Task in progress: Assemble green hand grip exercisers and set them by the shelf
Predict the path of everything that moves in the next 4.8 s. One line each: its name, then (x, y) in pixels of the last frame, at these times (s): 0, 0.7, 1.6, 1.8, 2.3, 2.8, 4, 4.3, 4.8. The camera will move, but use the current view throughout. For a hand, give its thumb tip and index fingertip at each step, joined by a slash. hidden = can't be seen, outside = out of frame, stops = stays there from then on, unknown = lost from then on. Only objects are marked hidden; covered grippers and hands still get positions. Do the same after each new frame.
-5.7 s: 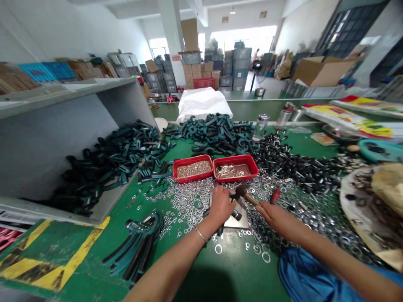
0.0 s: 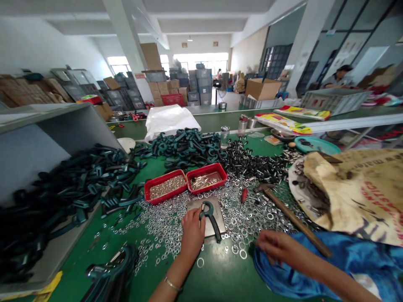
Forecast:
red-handled awl: (244, 196) hidden (241, 190) (243, 183) (211, 195) (208, 199) hidden hidden hidden
left hand: (203, 216)/(204, 207) (186, 219)/(190, 216) (204, 223)/(201, 209) (203, 223)/(201, 209) (205, 223)/(200, 210) (204, 223)/(200, 210) (166, 188)/(162, 185) (159, 187)/(161, 187) (196, 205)/(195, 208)
right hand: (257, 229)/(256, 233) (230, 193)/(229, 194) (242, 194)/(246, 198) (241, 189)/(244, 189) (208, 198)/(210, 199) (204, 204)/(206, 204) (180, 184)/(183, 186) (173, 185)/(176, 181) (179, 179)/(180, 180)

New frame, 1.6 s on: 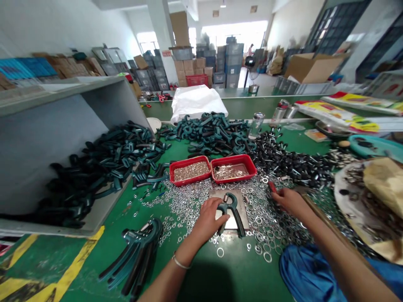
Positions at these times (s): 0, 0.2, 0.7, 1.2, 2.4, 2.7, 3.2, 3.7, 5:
wooden-handled claw hammer: (332, 226) (332, 226) (332, 226) (332, 226) (332, 226) (332, 226) (332, 226) (332, 226) (325, 218)
red-handled awl: (273, 189) (280, 182) (241, 189) (237, 193) hidden hidden hidden (257, 191) (257, 191)
left hand: (228, 215)/(225, 201) (226, 215)/(224, 201) (228, 216)/(224, 201) (227, 216)/(224, 201) (189, 172)/(186, 169) (183, 170)/(185, 171) (221, 196)/(219, 199) (227, 206)/(227, 206) unknown
right hand: (271, 193)/(275, 199) (274, 188)/(276, 189) (236, 191)/(236, 193) (230, 197)/(232, 197) (206, 171)/(207, 174) (196, 170)/(199, 167) (205, 166)/(205, 167) (230, 205)/(229, 207) (318, 219)/(330, 226)

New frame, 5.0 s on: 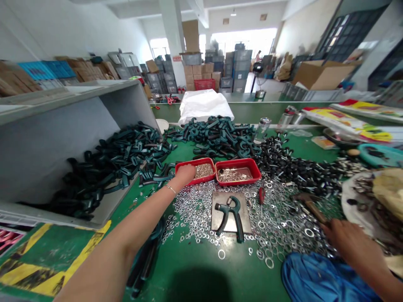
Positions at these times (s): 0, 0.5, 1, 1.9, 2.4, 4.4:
wooden-handled claw hammer: (332, 229) (293, 234) (265, 224) (286, 225) (288, 224) hidden
green hand grip exerciser: (230, 216) (230, 216) (230, 216) (233, 217) (234, 217) (126, 252)
right hand: (325, 230)/(338, 238) (289, 233)/(291, 237) (262, 225)/(265, 234) (271, 221)/(268, 231) (271, 218)/(274, 229) (190, 252)/(187, 244)

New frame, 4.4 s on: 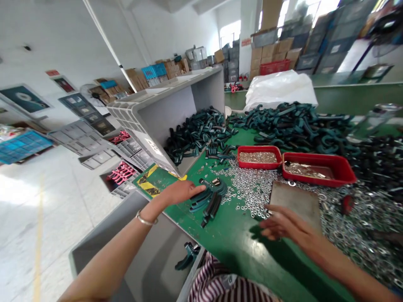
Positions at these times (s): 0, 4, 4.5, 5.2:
green and black grip handle: hidden hidden (229, 159) (229, 173)
left hand: (206, 190)/(198, 195) (216, 171)/(223, 165) (227, 160)/(231, 157) (230, 174)/(228, 175)

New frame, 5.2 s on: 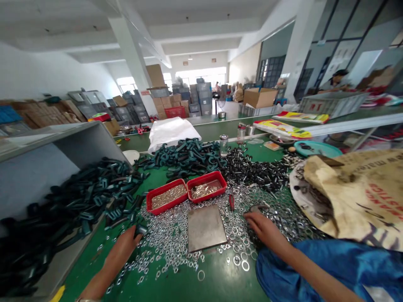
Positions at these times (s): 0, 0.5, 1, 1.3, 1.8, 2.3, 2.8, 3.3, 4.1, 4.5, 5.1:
green and black grip handle: (139, 232) (196, 221) (198, 220) (194, 226) (191, 233) (192, 258) (197, 239) (197, 282) (198, 224) (188, 210) (193, 214)
small metal spring: hidden hidden (208, 212) (204, 217) (204, 224) (209, 244) (210, 236) (206, 245) (189, 204) (177, 196) (189, 202)
left hand: (141, 232)/(139, 235) (203, 216)/(203, 213) (204, 213)/(204, 212) (202, 220)/(203, 217) (198, 227)/(200, 224) (198, 256)/(199, 245) (203, 238)/(200, 230) (203, 252)/(212, 256) (194, 200)/(197, 204) (182, 194)/(188, 195) (193, 201)/(195, 198)
right hand: (250, 221)/(243, 218) (255, 185)/(252, 187) (211, 207)/(211, 210) (207, 212)/(208, 214) (207, 222)/(207, 219) (212, 246)/(209, 238) (208, 239)/(210, 231) (207, 238)/(203, 241) (220, 200)/(217, 202) (206, 204)/(205, 205) (203, 207)/(200, 206)

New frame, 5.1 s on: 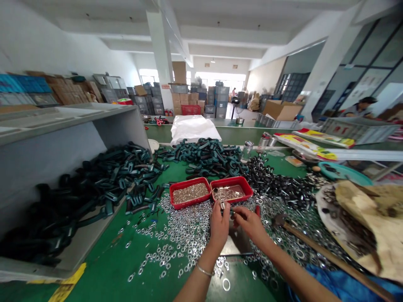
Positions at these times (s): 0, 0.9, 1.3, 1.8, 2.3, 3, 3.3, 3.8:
green and black grip handle: (225, 218) (232, 222) (228, 224) (229, 221) (233, 224) (234, 231) (237, 237) (238, 238)
small metal spring: (222, 204) (223, 205) (220, 202) (218, 200) (225, 204) (228, 212) (235, 220) (232, 221)
black adjusting knob screw: hidden hidden hidden (258, 201) (240, 216) (242, 230) (242, 234) (241, 236)
left hand: (228, 204)/(227, 202) (229, 203)/(231, 203) (227, 202)/(228, 205) (224, 201)/(226, 203) (232, 205)/(234, 207) (233, 216)/(233, 222) (240, 223)/(241, 222) (238, 222)/(238, 224)
right hand: (236, 213)/(231, 210) (241, 221)/(235, 208) (271, 197)/(270, 195) (264, 202)/(259, 196) (244, 221)/(243, 218) (242, 239)/(242, 235) (247, 233)/(244, 251) (245, 237)/(246, 247)

